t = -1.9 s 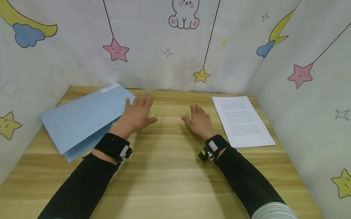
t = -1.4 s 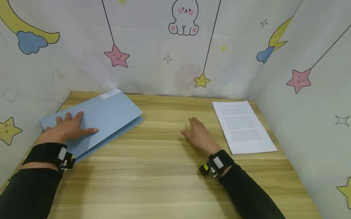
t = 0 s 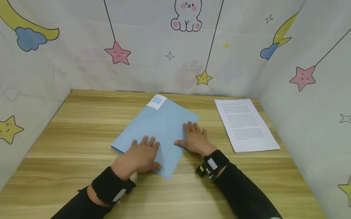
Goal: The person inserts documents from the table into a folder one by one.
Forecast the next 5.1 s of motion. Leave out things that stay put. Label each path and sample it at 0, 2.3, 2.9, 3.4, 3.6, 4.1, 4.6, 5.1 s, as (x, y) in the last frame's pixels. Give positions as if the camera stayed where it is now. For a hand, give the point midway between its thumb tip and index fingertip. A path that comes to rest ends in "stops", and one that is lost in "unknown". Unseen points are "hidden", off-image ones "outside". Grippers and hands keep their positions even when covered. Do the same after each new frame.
light blue folder: (156, 134) (164, 126) (160, 131) (161, 133) (158, 134) stops
left hand: (157, 152) (133, 120) (104, 122) (125, 135) (144, 134) (159, 132) (158, 133) unknown
right hand: (177, 131) (148, 133) (163, 136) (168, 140) (168, 141) (168, 133) (165, 135) (164, 136)

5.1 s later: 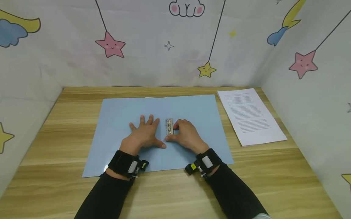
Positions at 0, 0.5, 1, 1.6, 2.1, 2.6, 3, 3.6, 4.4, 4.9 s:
light blue folder: (160, 133) (160, 133) (160, 133) (158, 134) (157, 134) (145, 136) (141, 137) stops
printed text sheet: (250, 115) (250, 115) (250, 115) (250, 115) (250, 115) (250, 115) (250, 115) (250, 115) (246, 121) (243, 118)
right hand: (167, 133) (167, 133) (167, 127) (179, 129) (178, 133) (167, 132) (169, 130) (235, 122) (225, 131) (228, 129)

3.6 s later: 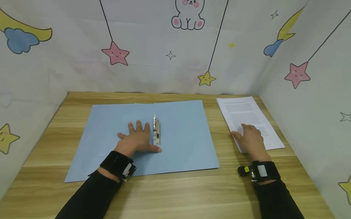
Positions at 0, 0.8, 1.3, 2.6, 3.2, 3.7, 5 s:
printed text sheet: (248, 122) (243, 127) (241, 125) (241, 125) (241, 124) (242, 120) (182, 131)
right hand: (233, 128) (223, 136) (226, 134) (255, 138) (257, 138) (262, 130) (201, 140)

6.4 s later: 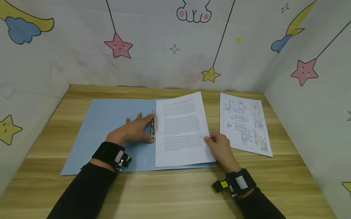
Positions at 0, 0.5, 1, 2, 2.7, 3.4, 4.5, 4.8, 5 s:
technical drawing sheet: (244, 123) (244, 123) (244, 123) (244, 123) (244, 123) (243, 124) (253, 113) (247, 108) (224, 111)
right hand: (202, 138) (199, 139) (202, 135) (219, 130) (232, 133) (257, 140) (271, 124) (263, 122) (243, 125)

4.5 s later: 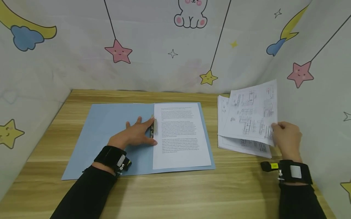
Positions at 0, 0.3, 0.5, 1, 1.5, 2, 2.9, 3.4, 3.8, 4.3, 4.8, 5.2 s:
technical drawing sheet: (251, 114) (246, 108) (223, 112) (190, 127) (189, 130) (181, 133) (180, 134) stops
right hand: (269, 124) (262, 122) (242, 126) (210, 136) (208, 139) (202, 140) (200, 141) (202, 140) stops

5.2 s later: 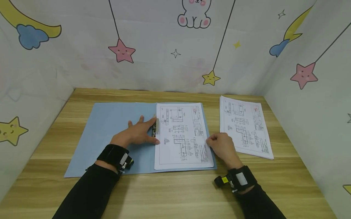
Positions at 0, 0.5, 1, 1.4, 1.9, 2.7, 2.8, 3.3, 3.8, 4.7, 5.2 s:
technical drawing sheet: (244, 126) (244, 126) (244, 126) (244, 126) (244, 127) (245, 126) (246, 125) (245, 113) (195, 128) (181, 136) (181, 136)
right hand: (204, 141) (204, 141) (222, 133) (235, 137) (258, 143) (265, 141) (266, 139) (263, 129) (216, 137) (202, 137) (201, 133)

